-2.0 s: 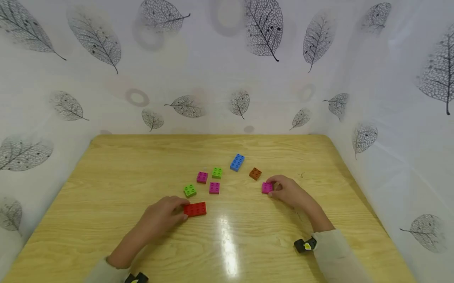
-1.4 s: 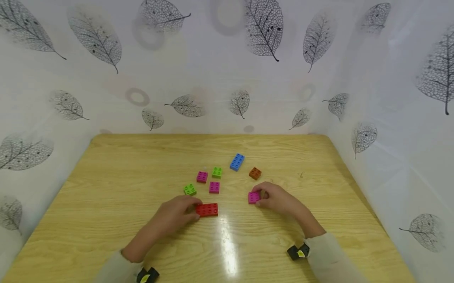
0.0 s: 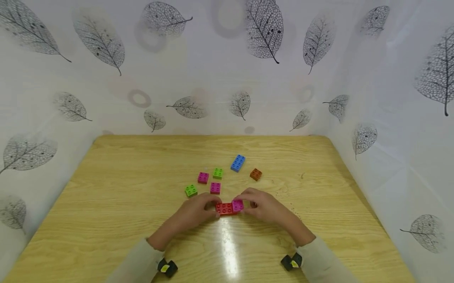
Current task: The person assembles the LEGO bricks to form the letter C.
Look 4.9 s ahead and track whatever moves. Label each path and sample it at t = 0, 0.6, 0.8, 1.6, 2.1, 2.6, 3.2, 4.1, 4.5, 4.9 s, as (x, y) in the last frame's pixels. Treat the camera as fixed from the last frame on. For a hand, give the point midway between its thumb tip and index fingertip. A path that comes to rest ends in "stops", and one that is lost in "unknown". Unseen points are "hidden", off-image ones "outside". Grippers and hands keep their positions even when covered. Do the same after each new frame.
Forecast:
square lime green brick: (191, 190) (191, 190) (191, 190) (191, 190) (191, 190) (191, 190) (191, 190) (209, 199) (215, 205) (216, 207)
left hand: (220, 208) (221, 208) (221, 208) (221, 209) (213, 203) (193, 189) (191, 191) (209, 199) (216, 206) (217, 208)

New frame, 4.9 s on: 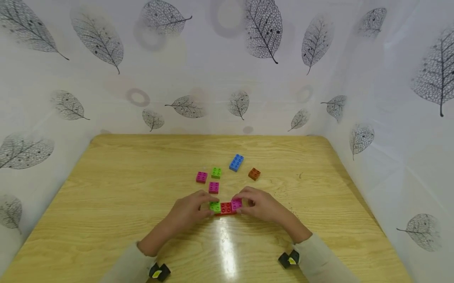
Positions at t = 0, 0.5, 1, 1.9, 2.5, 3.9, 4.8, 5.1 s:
square pink brick: (214, 187) (214, 187) (214, 187) (214, 188) (214, 188) (215, 196) (215, 202) (215, 203)
left hand: (216, 207) (217, 209) (218, 208) (213, 186) (215, 187) (217, 196) (217, 204) (218, 205)

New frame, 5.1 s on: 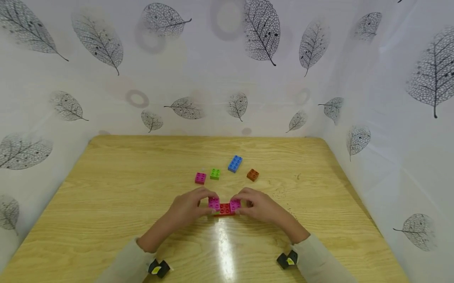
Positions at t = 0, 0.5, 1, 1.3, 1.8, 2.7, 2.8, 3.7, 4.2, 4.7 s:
square pink brick: (200, 178) (200, 178) (200, 178) (200, 178) (200, 178) (200, 177) (200, 178) (201, 182) (203, 183) (209, 187)
left hand: (217, 205) (216, 206) (217, 206) (212, 194) (200, 178) (203, 178) (203, 178) (204, 182) (207, 183) (211, 188)

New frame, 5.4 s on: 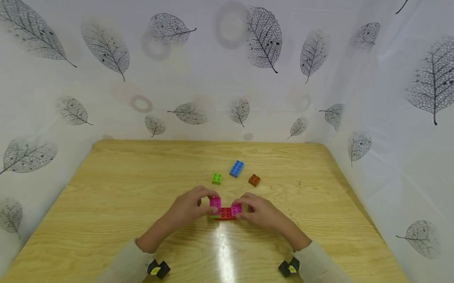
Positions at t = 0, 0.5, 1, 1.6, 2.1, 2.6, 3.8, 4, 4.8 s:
square lime green brick: (216, 178) (216, 178) (216, 178) (216, 178) (216, 178) (216, 178) (216, 181) (215, 182) (212, 187)
left hand: (218, 205) (219, 206) (219, 207) (213, 192) (215, 180) (218, 178) (217, 181) (216, 182) (214, 188)

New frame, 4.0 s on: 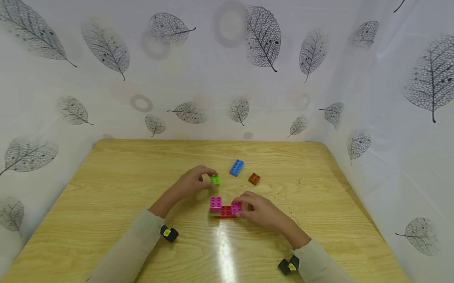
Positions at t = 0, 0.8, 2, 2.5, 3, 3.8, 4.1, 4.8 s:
square lime green brick: (215, 181) (211, 185) (215, 199) stops
left hand: (216, 181) (213, 186) (217, 201) (218, 202) (215, 200) stops
right hand: (234, 209) (234, 209) (234, 209) (234, 209) (233, 203) (219, 200) stops

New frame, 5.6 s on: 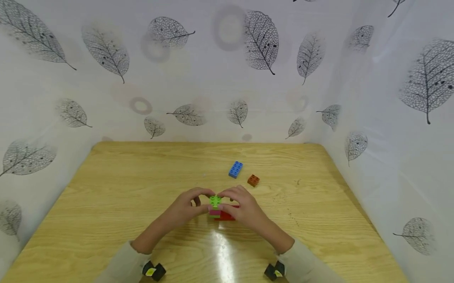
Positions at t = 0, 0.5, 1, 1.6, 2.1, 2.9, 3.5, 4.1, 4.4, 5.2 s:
long blue brick: (236, 169) (236, 169) (236, 169) (236, 170) (235, 171) (237, 169) (231, 175) (231, 183) (232, 187) (230, 194)
right hand: (216, 203) (230, 184) (238, 169) (235, 168) (235, 169) (236, 168) (232, 176) (233, 184) (233, 189) (233, 196)

